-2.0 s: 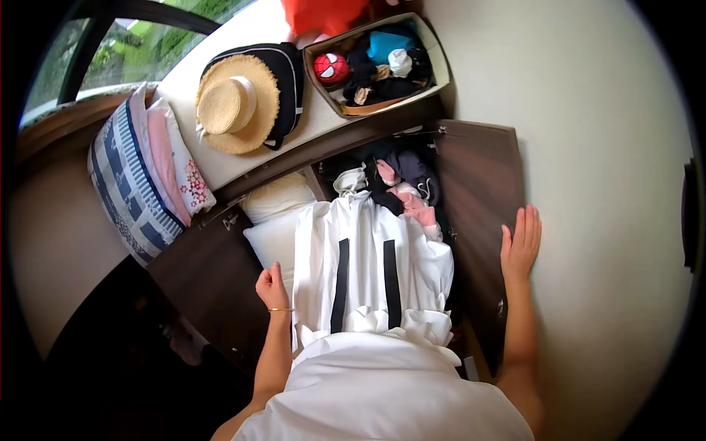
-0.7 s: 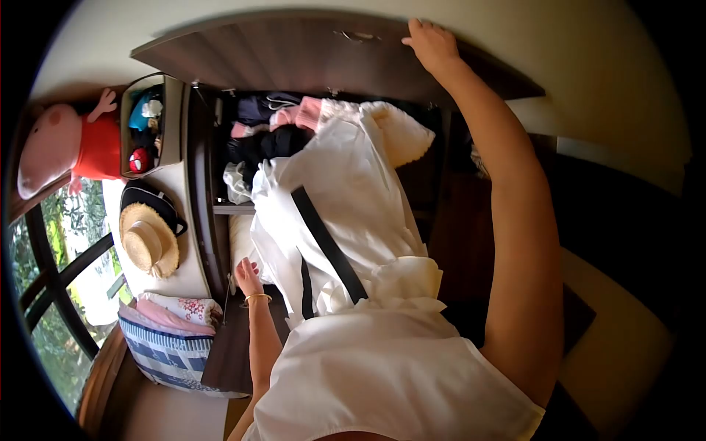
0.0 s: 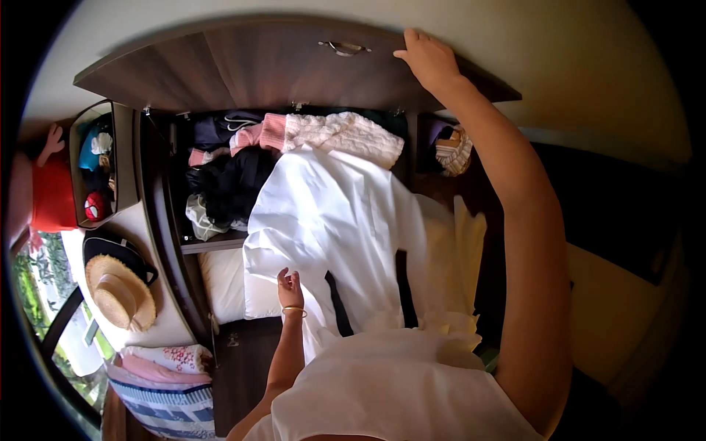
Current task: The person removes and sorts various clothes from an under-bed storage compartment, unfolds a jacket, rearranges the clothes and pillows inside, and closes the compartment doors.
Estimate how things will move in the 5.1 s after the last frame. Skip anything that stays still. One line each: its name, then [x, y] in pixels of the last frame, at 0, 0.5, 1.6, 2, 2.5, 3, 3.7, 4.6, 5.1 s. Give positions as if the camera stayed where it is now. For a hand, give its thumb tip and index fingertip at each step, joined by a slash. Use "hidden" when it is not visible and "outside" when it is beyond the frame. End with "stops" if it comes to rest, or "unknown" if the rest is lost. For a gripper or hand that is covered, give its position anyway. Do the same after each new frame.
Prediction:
left hand: [294, 272]/[285, 269] [224, 203]/[211, 199] [488, 407]/[487, 417] [477, 369]/[472, 377] [473, 316]/[473, 314] [566, 327]/[566, 324] [576, 315]/[580, 308] [539, 334]/[541, 337] [508, 250]/[509, 245]
right hand: [397, 53]/[412, 43] [398, 55]/[417, 47] [486, 87]/[489, 75] [480, 81]/[483, 65] [475, 230]/[465, 234] [510, 195]/[507, 187] [514, 188]/[511, 181] [455, 173]/[447, 170] [449, 247]/[446, 249]

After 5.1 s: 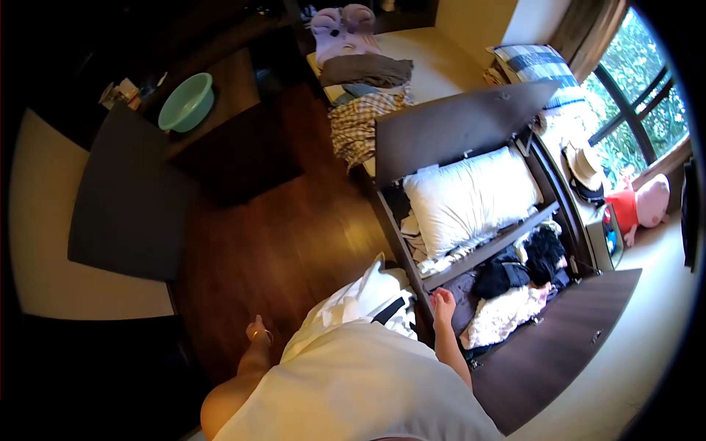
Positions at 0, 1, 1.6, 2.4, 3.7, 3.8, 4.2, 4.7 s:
blue denim jeans: [353, 92] [353, 92] [353, 92] [372, 97] [355, 45] [345, 40] [370, 47] [362, 93]
brown and white plaid shirt: [359, 125] [359, 125] [379, 112] [394, 101] stops
left hand: [258, 314]/[262, 323] [282, 173]/[273, 170] [361, 108]/[359, 92] [363, 111]/[381, 98] [330, 18]/[335, 11] [317, 11]/[320, 5] [334, 47]/[350, 43] [362, 65]/[363, 51]
right hand: [437, 292]/[437, 289] [351, 177]/[356, 175] [336, 110]/[339, 110] [353, 115]/[357, 116] [384, 84]/[383, 86] [394, 83]/[385, 87] [408, 68]/[394, 73] [380, 109]/[381, 118]

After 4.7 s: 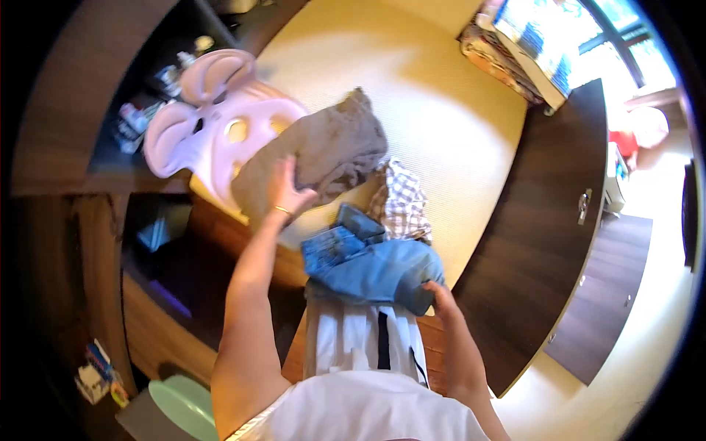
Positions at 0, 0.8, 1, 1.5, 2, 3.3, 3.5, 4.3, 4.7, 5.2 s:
blue denim jeans: [373, 268] [385, 322] [410, 354] [440, 365] [438, 410] [560, 356] [599, 303] [575, 242] stops
brown knit garment: [312, 157] [314, 191] [307, 224] [384, 211] [377, 304] [469, 369] [466, 380] [540, 389] [617, 354] [551, 296]
brown and white plaid shirt: [400, 202] [400, 202] [400, 202] [415, 241] [340, 321] [435, 384] [428, 410] [501, 422] [516, 363] [522, 298]
left hand: [314, 192]/[291, 156] [306, 206]/[296, 190] [287, 250]/[299, 225] [388, 248]/[376, 231] [372, 331]/[359, 318] [450, 393]/[440, 389] [455, 400]/[443, 399] [521, 401]/[518, 394] [604, 369]/[605, 356] [517, 345]/[511, 330]
right hand: [424, 285]/[421, 280] [424, 388]/[423, 365] [445, 414]/[448, 398] [448, 414]/[453, 403] outside [598, 386]/[598, 381] [635, 353]/[635, 346] [551, 347]/[549, 343] [572, 343]/[569, 340] [548, 361]/[547, 358]

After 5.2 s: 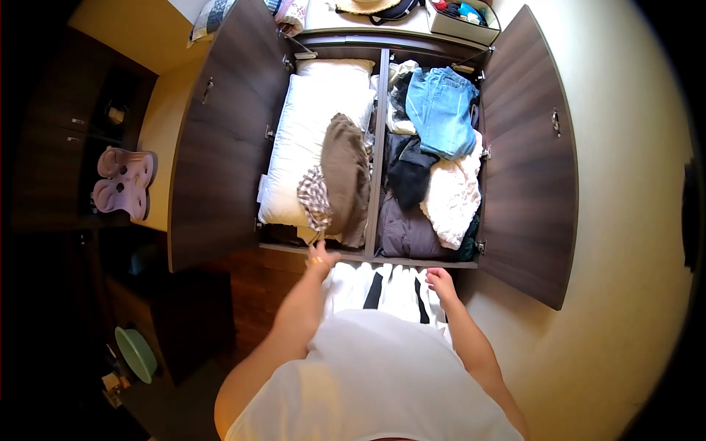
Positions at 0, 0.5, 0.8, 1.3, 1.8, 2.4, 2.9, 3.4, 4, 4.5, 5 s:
brown knit garment: [346, 179] [356, 162] [357, 159] [355, 145] [363, 142] stops
brown and white plaid shirt: [314, 198] [330, 189] [350, 200] [343, 206] stops
large white pillow: [309, 146] [309, 146] [309, 146] [314, 152] [323, 152] [316, 145] [320, 154] [319, 159] [311, 153] stops
left hand: [339, 257]/[322, 240] [317, 205]/[308, 185] [361, 234]/[362, 225] [294, 186]/[276, 168] [297, 188]/[279, 174] [294, 186]/[282, 178] [292, 187]/[282, 181] [289, 186]/[282, 180] [404, 175]/[395, 151] [429, 186]/[424, 162] [440, 154]/[443, 133]
right hand: [428, 275]/[426, 271] [342, 227]/[347, 212] [349, 218]/[356, 204] [338, 184]/[347, 164] [335, 166]/[352, 166] [288, 134]/[289, 121] [290, 140]/[292, 126] [313, 154]/[316, 139] [426, 207]/[447, 191] [429, 202]/[447, 189] [454, 192]/[469, 180]

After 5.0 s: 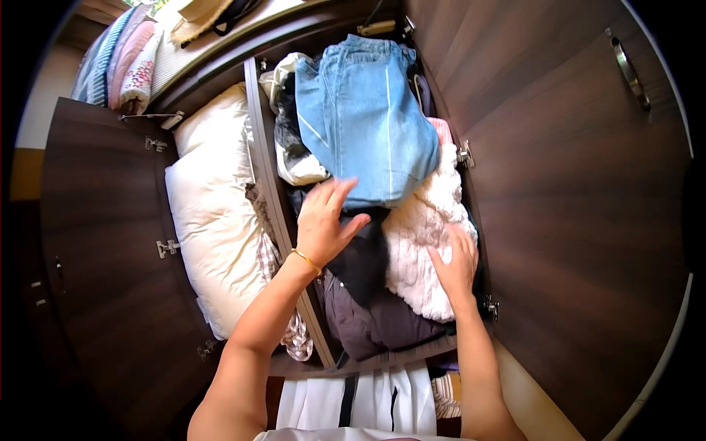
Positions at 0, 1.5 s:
left hand: [366, 222]/[356, 178] outside
right hand: [424, 259]/[448, 223] outside

